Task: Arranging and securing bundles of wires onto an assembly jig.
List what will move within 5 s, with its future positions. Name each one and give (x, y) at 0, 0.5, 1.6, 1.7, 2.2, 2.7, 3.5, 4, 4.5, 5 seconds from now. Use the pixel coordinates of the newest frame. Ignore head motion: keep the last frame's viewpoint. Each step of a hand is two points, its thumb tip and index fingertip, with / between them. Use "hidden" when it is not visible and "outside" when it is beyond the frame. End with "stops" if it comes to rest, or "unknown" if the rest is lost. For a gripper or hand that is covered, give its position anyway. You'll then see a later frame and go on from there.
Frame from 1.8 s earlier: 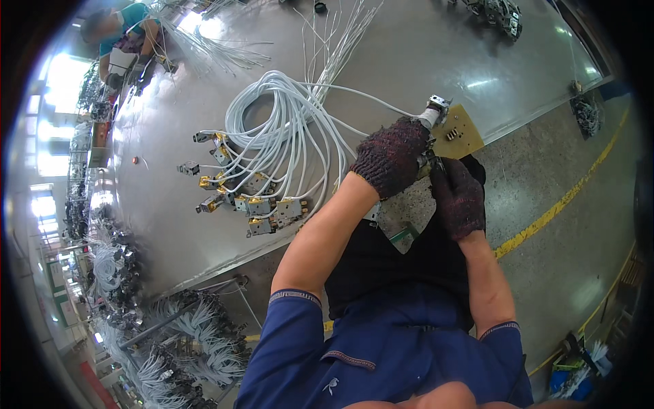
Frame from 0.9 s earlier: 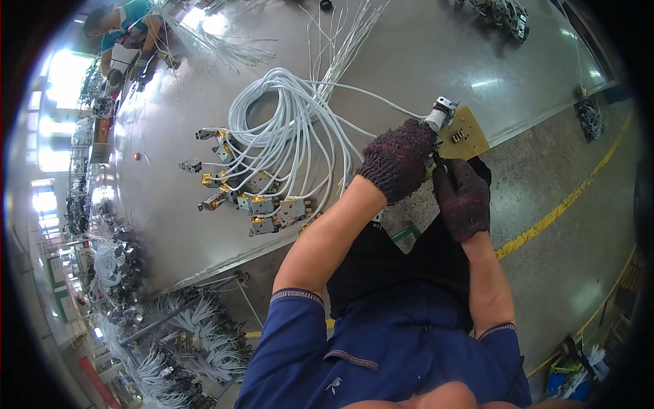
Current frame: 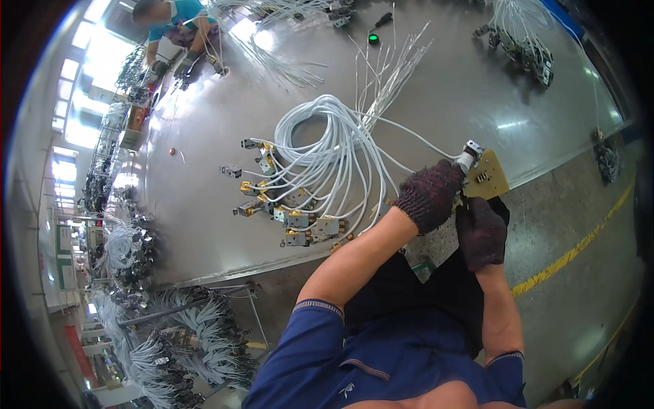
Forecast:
metal thermostat with white sleeved wire: (459, 194) (459, 194) (459, 187) (458, 188) (460, 186) (460, 187) (460, 177) (471, 155) stops
metal thermostat with white sleeved wire: (406, 239) (406, 239) (406, 239) (406, 239) (406, 239) (406, 239) (406, 239) (416, 235) (405, 219) (400, 197)
small metal hand tool: (464, 200) (461, 201) (457, 197) (456, 194) (460, 193) (460, 198) (454, 228) (431, 223) (477, 196) (448, 226)
left hand: (447, 194)/(452, 173) (447, 195)/(455, 168) (447, 196)/(449, 172) (448, 196)/(449, 172) (448, 198)/(449, 173) (449, 202)/(447, 178) (449, 180)/(456, 148) (412, 233)/(411, 191) (401, 237)/(398, 201) (394, 213)/(380, 180)
right hand: (462, 208)/(465, 206) (459, 209)/(464, 208) (450, 203)/(458, 198) (450, 200)/(454, 197) (454, 202)/(452, 194) (457, 198)/(455, 198) (460, 226)/(451, 231) (437, 233)/(426, 217) (480, 205)/(474, 187) (451, 237)/(445, 224)

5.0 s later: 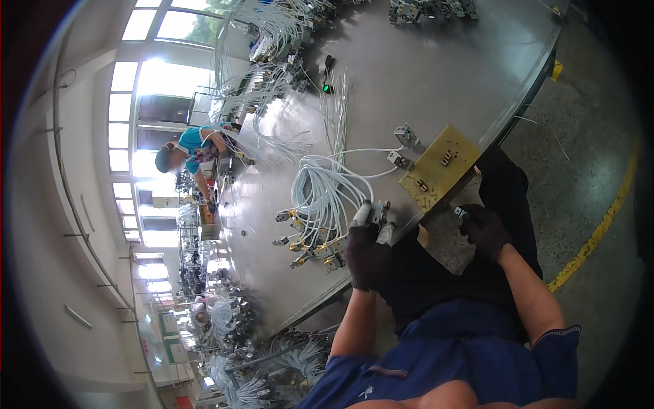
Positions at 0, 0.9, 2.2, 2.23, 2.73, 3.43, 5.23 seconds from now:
metal thermostat with white sleeved wire: (380, 213) (406, 196) (422, 196) (422, 196) (428, 194) hidden hidden
small metal hand tool: (461, 213) (456, 218) (449, 210) (446, 208) (435, 197) stops
left hand: (389, 226)/(366, 205) (405, 213)/(406, 184) (415, 201)/(421, 171) (414, 200)/(420, 173) (416, 196)/(420, 174) (417, 195)/(420, 173) (429, 191)/(426, 175)
right hand: (466, 222)/(460, 211) (461, 224)/(457, 212) (455, 219)/(449, 210) (452, 217)/(446, 208) (435, 203)/(431, 195) (430, 205)/(429, 193) (434, 208)/(434, 209)

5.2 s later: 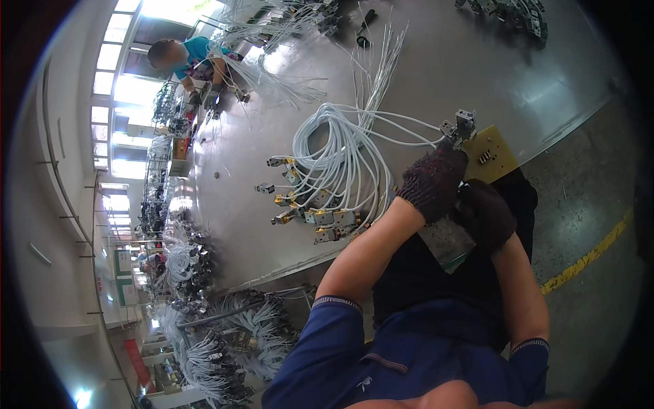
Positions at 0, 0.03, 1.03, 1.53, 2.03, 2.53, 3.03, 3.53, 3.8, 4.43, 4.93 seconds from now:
metal thermostat with white sleeved wire: hidden hidden hidden hidden (454, 181) (449, 176) (449, 175) (453, 174) (456, 172) (461, 175) (459, 148)
small metal hand tool: (462, 186) (461, 185) (464, 191) (466, 194) (459, 188) (462, 191) (455, 176) (456, 178) (457, 177) (463, 190) (437, 198)
left hand: (456, 182)/(458, 164) (456, 182)/(458, 164) (455, 181)/(456, 162) (453, 188)/(454, 163) (446, 181)/(452, 163) (437, 177)/(450, 158) (439, 175)/(448, 157) (443, 176)/(450, 159) (446, 178)/(451, 159) (451, 183)/(454, 161) (454, 167)/(465, 137)
right hand: (459, 201)/(458, 202) (459, 203)/(457, 204) (456, 195)/(459, 184) (468, 188)/(456, 187) (468, 187)/(456, 187) (470, 193)/(459, 192) (460, 185)/(454, 177) (461, 185)/(454, 178) (463, 183)/(455, 178) (468, 180)/(454, 186) (437, 199)/(433, 198)

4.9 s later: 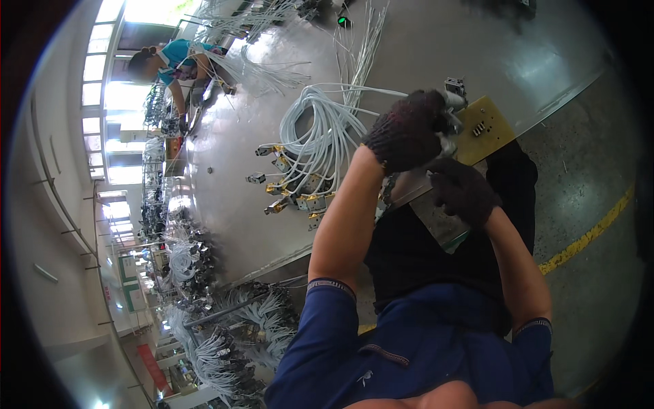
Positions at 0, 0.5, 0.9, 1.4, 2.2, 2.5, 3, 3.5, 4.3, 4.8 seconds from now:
metal thermostat with white sleeved wire: (451, 121) (458, 102) stops
metal thermostat with white sleeved wire: (386, 190) (392, 190) (388, 198) (408, 186) (430, 165) (430, 160) (436, 157) (436, 157) (447, 159) (453, 161)
small metal hand tool: (431, 175) (445, 137) (446, 136) (445, 132) (451, 138) (457, 143) (461, 145) (470, 140) (470, 165) (461, 164)
left hand: (447, 141)/(457, 109) (389, 204)/(385, 179) (387, 210)/(386, 177) (414, 190)/(410, 165) (435, 172)/(428, 143) (439, 168)/(436, 141) (436, 173)/(442, 145) (432, 175)/(442, 149) (429, 166)/(434, 152) (444, 168)/(452, 143)
right hand: (431, 176)/(428, 175) (448, 142)/(448, 123) (446, 137)/(447, 114) (445, 134)/(445, 113) (450, 137)/(452, 115) (456, 144)/(456, 125) (465, 147)/(462, 123) (471, 142)/(464, 118) (467, 166)/(465, 159) (468, 168)/(460, 163)

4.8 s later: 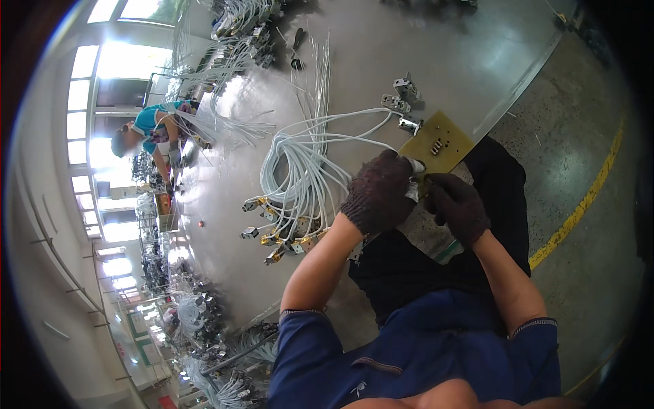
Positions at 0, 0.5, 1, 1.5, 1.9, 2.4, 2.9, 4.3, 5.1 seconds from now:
left hand: (409, 193)/(413, 167) (412, 188)/(414, 158) (414, 189)/(408, 164) (414, 193)/(412, 162) (415, 189)/(409, 163) (415, 187)/(411, 163) (416, 186)/(414, 164) (423, 183)/(417, 161) (425, 176)/(422, 161)
right hand: (433, 187)/(426, 183) (424, 190)/(422, 187) (420, 188)/(416, 187) (422, 190)/(417, 193) (420, 196)/(422, 189) (419, 192)/(423, 183) (423, 192)/(424, 184) (431, 202)/(427, 185) (429, 197)/(426, 177)

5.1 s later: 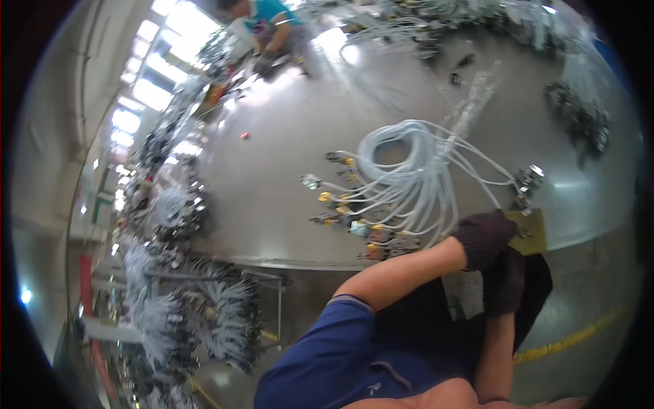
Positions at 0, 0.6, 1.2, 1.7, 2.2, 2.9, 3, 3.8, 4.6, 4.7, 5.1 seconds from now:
left hand: (500, 246)/(505, 233) (495, 248)/(501, 231) (496, 250)/(502, 232) (495, 251)/(501, 231) (495, 252)/(502, 231) (490, 259)/(499, 230) (490, 258)/(499, 229) (497, 257)/(506, 231) (500, 250)/(508, 229) stops
right hand: (488, 262)/(496, 245) (494, 254)/(495, 251) (497, 253)/(497, 251) (487, 260)/(496, 250) (493, 256)/(497, 250) (500, 252)/(498, 247) (499, 253)/(497, 248) (497, 259)/(502, 254) (503, 253)/(504, 249) stops

